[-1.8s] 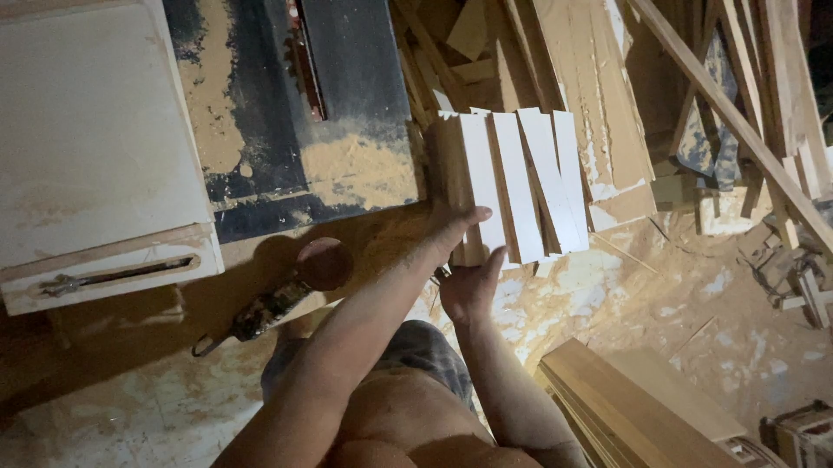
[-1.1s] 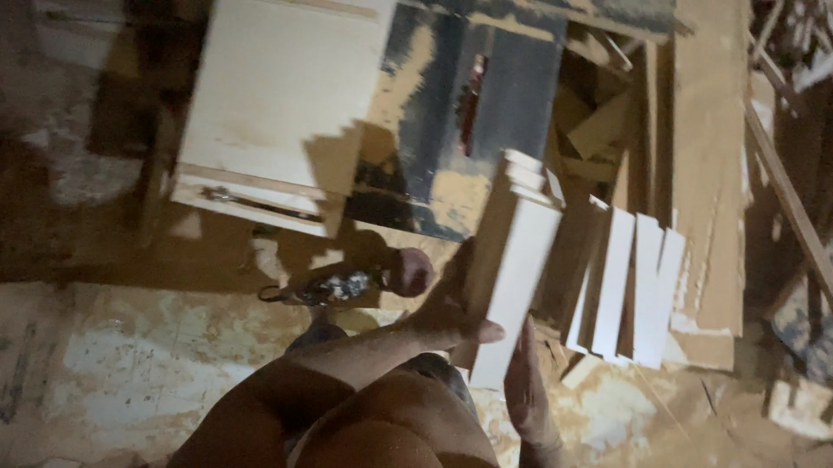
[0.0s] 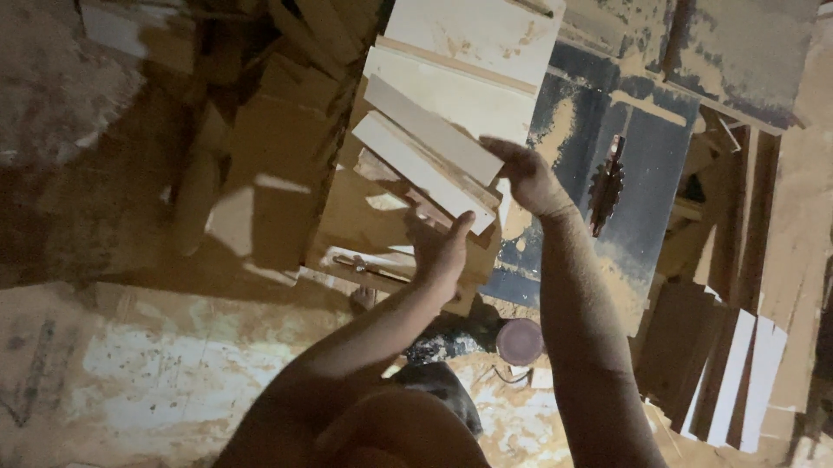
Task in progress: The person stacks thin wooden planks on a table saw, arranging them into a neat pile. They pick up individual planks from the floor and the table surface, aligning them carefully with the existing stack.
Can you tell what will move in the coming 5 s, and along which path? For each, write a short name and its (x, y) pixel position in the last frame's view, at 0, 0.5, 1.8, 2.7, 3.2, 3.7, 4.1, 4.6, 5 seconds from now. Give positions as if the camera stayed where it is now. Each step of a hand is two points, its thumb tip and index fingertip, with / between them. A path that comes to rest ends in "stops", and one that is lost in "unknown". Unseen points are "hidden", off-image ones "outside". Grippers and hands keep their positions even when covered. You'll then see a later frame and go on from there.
bundle of white-faced wooden planks: (427, 156) (423, 149) (419, 173) (392, 156) (417, 160) (424, 161) (428, 162) (412, 159) (415, 162)
left hand: (472, 210)/(418, 203) (431, 200)/(443, 170) (421, 214)/(438, 199) (427, 233)/(432, 224) (366, 139)/(370, 130) (379, 133)/(377, 132) (386, 136)/(381, 131) (349, 138)/(342, 141) (392, 197)/(355, 153)
right hand: (496, 155)/(478, 141) (479, 120)/(475, 108) (455, 160)/(457, 152) (378, 139)/(386, 119) (438, 139)/(440, 125) (442, 153)/(439, 109) (434, 180)/(433, 115) (434, 135)/(427, 113) (448, 165)/(439, 112)

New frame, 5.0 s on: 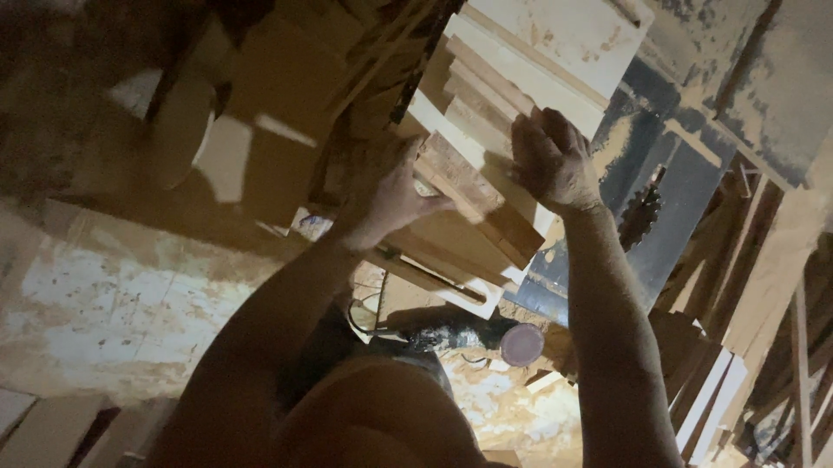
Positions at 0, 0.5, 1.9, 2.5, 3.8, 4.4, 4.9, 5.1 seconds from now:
bundle of white-faced wooden planks: (482, 162) (479, 175) (504, 107) (505, 116) (527, 99) (507, 100) stops
left hand: (453, 196)/(419, 138) (402, 206)/(393, 178) (474, 144)/(460, 39) (499, 77)/(478, 34) (462, 125)/(456, 31) (514, 50)/outside (520, 31)/(507, 11) (519, 30)/(499, 14)
right hand: (510, 171)/(520, 115) (505, 264)/(526, 228) (544, 177)/(615, 160) (543, 177)/(602, 126) (547, 165)/(614, 115) (541, 165)/(616, 128) (544, 160)/(604, 122) (544, 164)/(614, 134)

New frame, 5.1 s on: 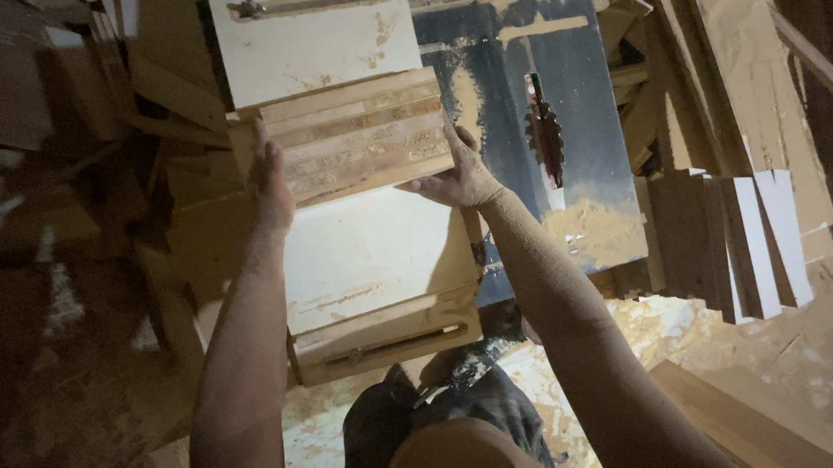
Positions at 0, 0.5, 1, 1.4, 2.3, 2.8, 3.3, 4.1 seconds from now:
bundle of white-faced wooden planks: (687, 241) (687, 241) (687, 241) (687, 241) (687, 241) (687, 241) (687, 241) (616, 228)
left hand: (272, 131)/(261, 119) (237, 149)/(250, 122) (239, 140)/(251, 117) (243, 138)/(257, 108) (283, 212)/(240, 184) (704, 373)/(651, 320) (757, 260)/(698, 268) (632, 255)/(605, 265)
right hand: (409, 188)/(440, 115) (425, 190)/(446, 91) (448, 157)/(444, 92) (472, 131)/(446, 93) (570, 246)/(594, 198) outside/(759, 337) (831, 301)/(751, 294) (656, 285)/(635, 288)

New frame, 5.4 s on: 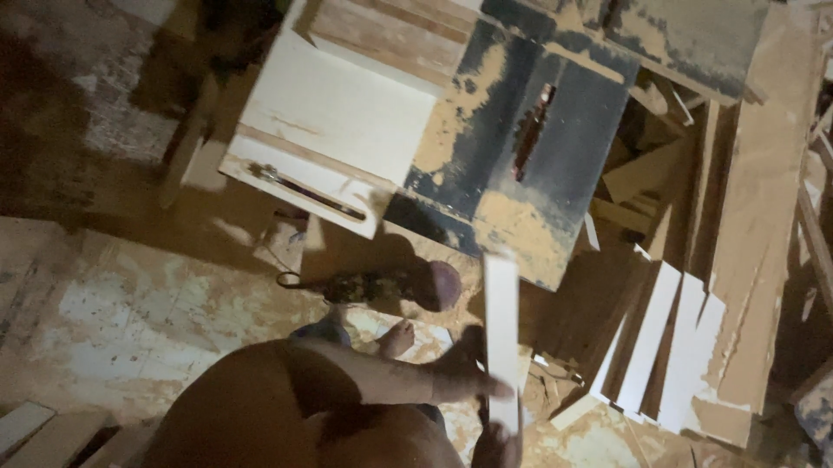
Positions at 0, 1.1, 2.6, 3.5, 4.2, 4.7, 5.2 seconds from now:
bundle of white-faced wooden planks: (500, 335) (353, 88) (358, 99) stops
bundle of white-faced wooden planks: (644, 338) (644, 338) (644, 338) (643, 342) (632, 338) (437, 255) (315, 160)
left hand: (505, 390)/(491, 345) (308, 118)/(278, 38) (313, 176)/(274, 111) (568, 362)/(548, 341) (632, 393)/(599, 369) (470, 307)/(441, 299) (343, 179)/(321, 194)

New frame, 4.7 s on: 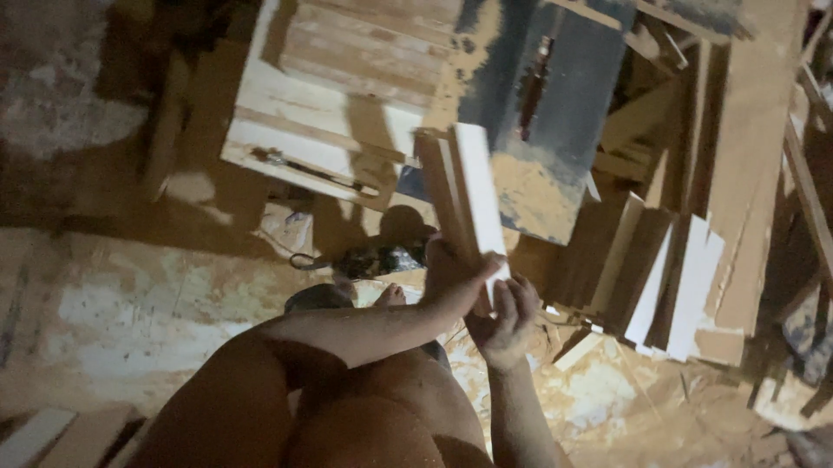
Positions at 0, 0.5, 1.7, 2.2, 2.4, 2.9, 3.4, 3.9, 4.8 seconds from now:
bundle of white-faced wooden planks: (380, 16) (380, 16) (380, 16) (380, 16) (380, 16) (380, 16) outside outside outside
bundle of white-faced wooden planks: (465, 208) (326, 124) (338, 106) (338, 96) (334, 85) (334, 85) (333, 92) (339, 100) (344, 111)
single white-faced wooden plank: hidden hidden (338, 182) (348, 207) (419, 268) (474, 99) (436, 69) (444, 60) (455, 8)
left hand: (506, 251)/(471, 249) (364, 142)/(337, 161) (296, 162)/(287, 132) (316, 112)/(314, 97) (292, 87)/(261, 27) outside (254, 2)/outside outside outside
right hand: (473, 291)/(503, 285) (389, 181)/(416, 132) (394, 203)/(413, 198) (401, 211)/(399, 203) (470, 274)/(470, 266) (447, 151)/(455, 137) (422, 112)/(429, 98) (435, 110)/(438, 94) (446, 49)/(441, 43)

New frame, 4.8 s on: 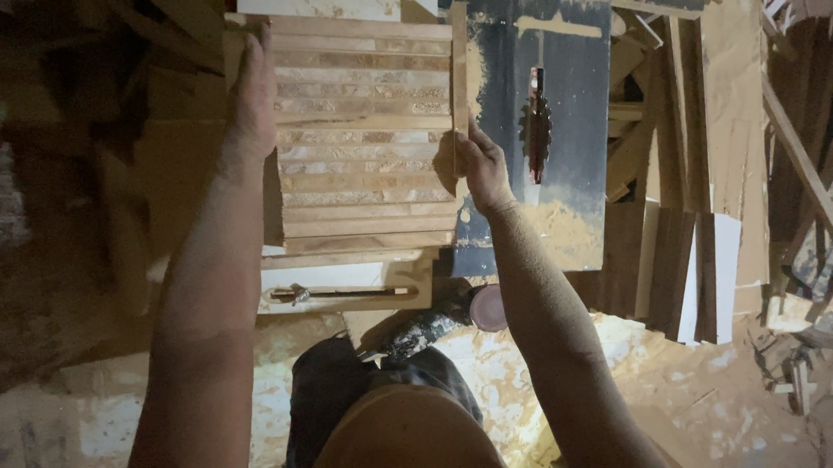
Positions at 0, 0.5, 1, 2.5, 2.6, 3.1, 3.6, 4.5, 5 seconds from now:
bundle of white-faced wooden planks: (364, 78) (367, 92) (367, 92) (362, 79) (361, 82) (369, 95) (364, 89) stops
bundle of white-faced wooden planks: (367, 162) (370, 171) (371, 171) (366, 170) (363, 172) (371, 179) (370, 168) (367, 170) (365, 174)
single white-faced wooden plank: (459, 91) (483, 144) (431, 152) (413, 71) (410, 73) (476, 158) (460, 152) (457, 123) (459, 118)
left hand: (245, 43)/(263, 24) (404, 222)/(392, 157) (404, 224)/(377, 160) (380, 187)/(352, 126) (383, 186)/(355, 127) (280, 200)/(277, 163) (276, 192)/(277, 157) (238, 112)/(267, 88) (223, 105)/(275, 87)
right hand: (460, 136)/(451, 129) (484, 187)/(489, 156) (445, 226)/(446, 186) (439, 145)/(424, 94) (438, 148)/(421, 97) (474, 202)/(480, 171) (461, 204)/(465, 177) (456, 162)/(448, 160) (459, 160)/(453, 129)

